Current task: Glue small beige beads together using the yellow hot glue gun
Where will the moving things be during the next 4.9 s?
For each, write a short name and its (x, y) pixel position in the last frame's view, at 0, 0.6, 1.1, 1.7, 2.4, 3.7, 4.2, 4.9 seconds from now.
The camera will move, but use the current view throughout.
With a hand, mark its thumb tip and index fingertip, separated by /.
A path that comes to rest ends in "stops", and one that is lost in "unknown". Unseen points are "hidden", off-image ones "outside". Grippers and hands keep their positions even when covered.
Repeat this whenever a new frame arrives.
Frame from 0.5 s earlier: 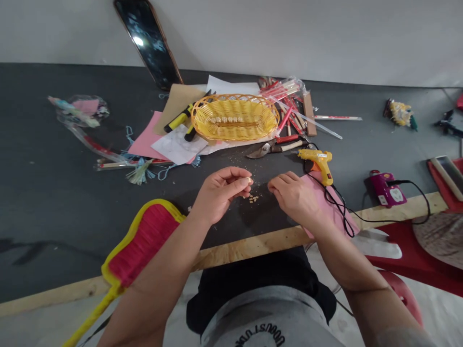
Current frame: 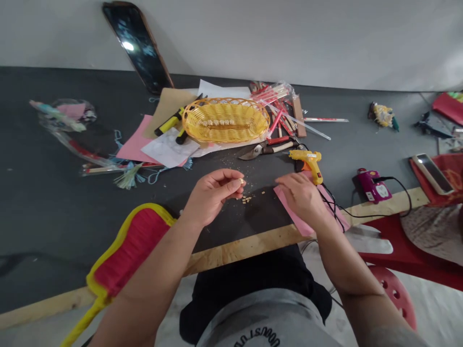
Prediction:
yellow hot glue gun: (310, 160) (312, 159) (318, 172) (292, 182) (289, 182) stops
right hand: (286, 183)/(277, 183) (314, 170)/(313, 168) (311, 188)/(313, 177) (296, 198)/(291, 186) (292, 199)/(290, 188) (292, 199)/(289, 191) (291, 198)/(289, 191) (293, 198)/(290, 187)

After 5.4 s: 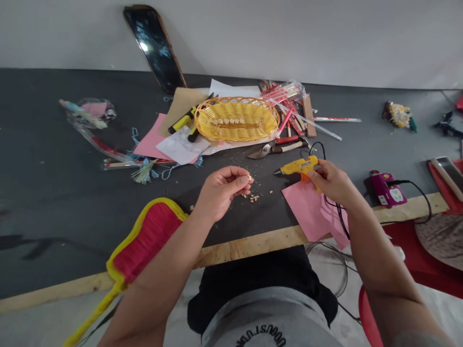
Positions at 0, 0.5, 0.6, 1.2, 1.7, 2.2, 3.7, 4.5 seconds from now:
small beige bead: (271, 191) (264, 189) (263, 188) (256, 186) (257, 185) (256, 185) (257, 187) hidden
left hand: (253, 178)/(248, 175) (256, 182)/(251, 179) (256, 182)/(251, 179) (257, 184)/(252, 182) (256, 184)/(252, 181) (257, 185)/(253, 182) (258, 185)/(256, 188) (257, 182)/(253, 181)

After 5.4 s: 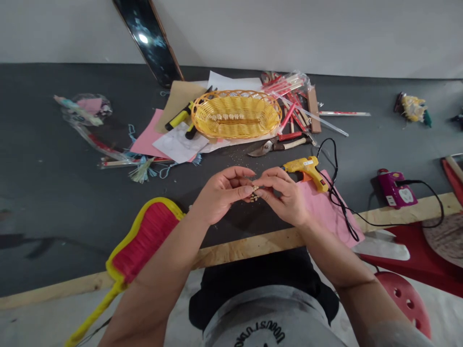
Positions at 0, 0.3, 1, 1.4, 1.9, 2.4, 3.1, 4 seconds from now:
yellow hot glue gun: (308, 168) (308, 168) (308, 168) (308, 168) (308, 168) (304, 169) (321, 158) (302, 185)
cluster of glued beige beads: (255, 188) (255, 189) (253, 189) (254, 189) (248, 179) (239, 172) (241, 173) (247, 177)
left hand: (257, 190)/(254, 176) (257, 190)/(253, 176) (257, 188)/(251, 174) (258, 189)/(254, 175) (251, 180)/(249, 173) (242, 173)/(240, 166) (245, 175)/(242, 169) (249, 179)/(247, 175)
right hand: (258, 190)/(251, 185) (255, 194)/(252, 187) (256, 192)/(251, 186) (256, 193)/(249, 186) (270, 180)/(262, 178) (312, 182)/(310, 175) (320, 173)/(320, 167) (300, 198)/(290, 198)

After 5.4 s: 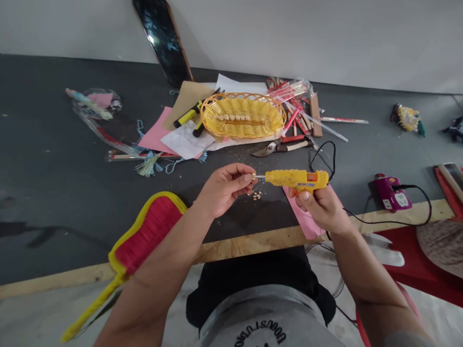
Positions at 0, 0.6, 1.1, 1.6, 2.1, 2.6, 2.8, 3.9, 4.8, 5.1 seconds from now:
yellow hot glue gun: (301, 180) (301, 181) (301, 181) (301, 180) (301, 181) (301, 181) (301, 181) (301, 182) (309, 166) (309, 168)
cluster of glued beige beads: (254, 176) (253, 176) (253, 176) (254, 177) (254, 177) (253, 176) (254, 176) (254, 177) (248, 169) (248, 169)
right hand: (301, 191)/(292, 199) (299, 192)/(293, 200) (300, 193)/(295, 202) (299, 193)/(297, 204) (299, 193)/(303, 207) (300, 194)/(299, 206) (300, 194)/(295, 202) (300, 194)/(295, 203) (311, 176)/(319, 165) (284, 188)/(278, 188)

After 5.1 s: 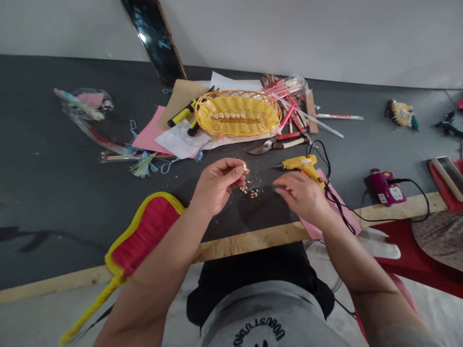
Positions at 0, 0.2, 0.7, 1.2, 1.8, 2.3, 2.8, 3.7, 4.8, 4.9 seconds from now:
cluster of glued beige beads: (245, 167) (245, 166) (245, 168) (257, 179) (256, 180) (256, 180) (256, 180) (257, 182) (249, 170) (249, 170)
left hand: (249, 168)/(244, 166) (248, 168)/(243, 165) (249, 168)/(244, 166) (259, 179)/(255, 177) (260, 181)/(256, 179) (260, 182)/(255, 180) (259, 181)/(256, 178) (260, 186)/(258, 181) (253, 173)/(250, 166) (253, 173)/(250, 166)
right hand: (281, 185)/(275, 185) (257, 192)/(253, 195) (254, 190)/(252, 196) (265, 178)/(263, 183) (260, 181)/(260, 184) (262, 182)/(261, 187) (262, 183)/(263, 184) (260, 184)/(260, 185) (310, 174)/(310, 170) (311, 174)/(311, 169)

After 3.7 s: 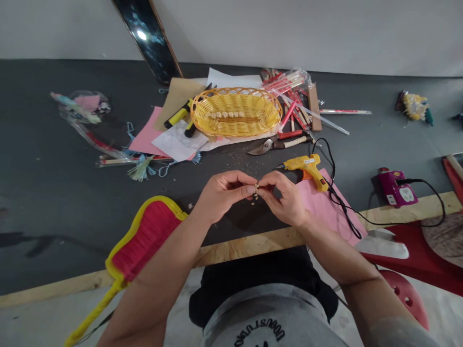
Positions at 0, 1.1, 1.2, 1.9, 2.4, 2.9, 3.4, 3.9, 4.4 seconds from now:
yellow hot glue gun: (308, 166) (308, 164) (308, 164) (337, 164) (293, 170) (291, 171) stops
cluster of glued beige beads: (255, 186) (246, 174) (246, 175) (246, 175) (244, 173) stops
left hand: (259, 190)/(256, 185) (250, 178)/(247, 170) (250, 177)/(247, 170) (249, 177)/(248, 169) (247, 174)/(244, 168) stops
right hand: (259, 188)/(259, 189) (313, 174)/(313, 170) (314, 174)/(313, 169) (326, 181)/(327, 169) (297, 181)/(284, 185) (292, 181)/(284, 189) (290, 183)/(284, 192) stops

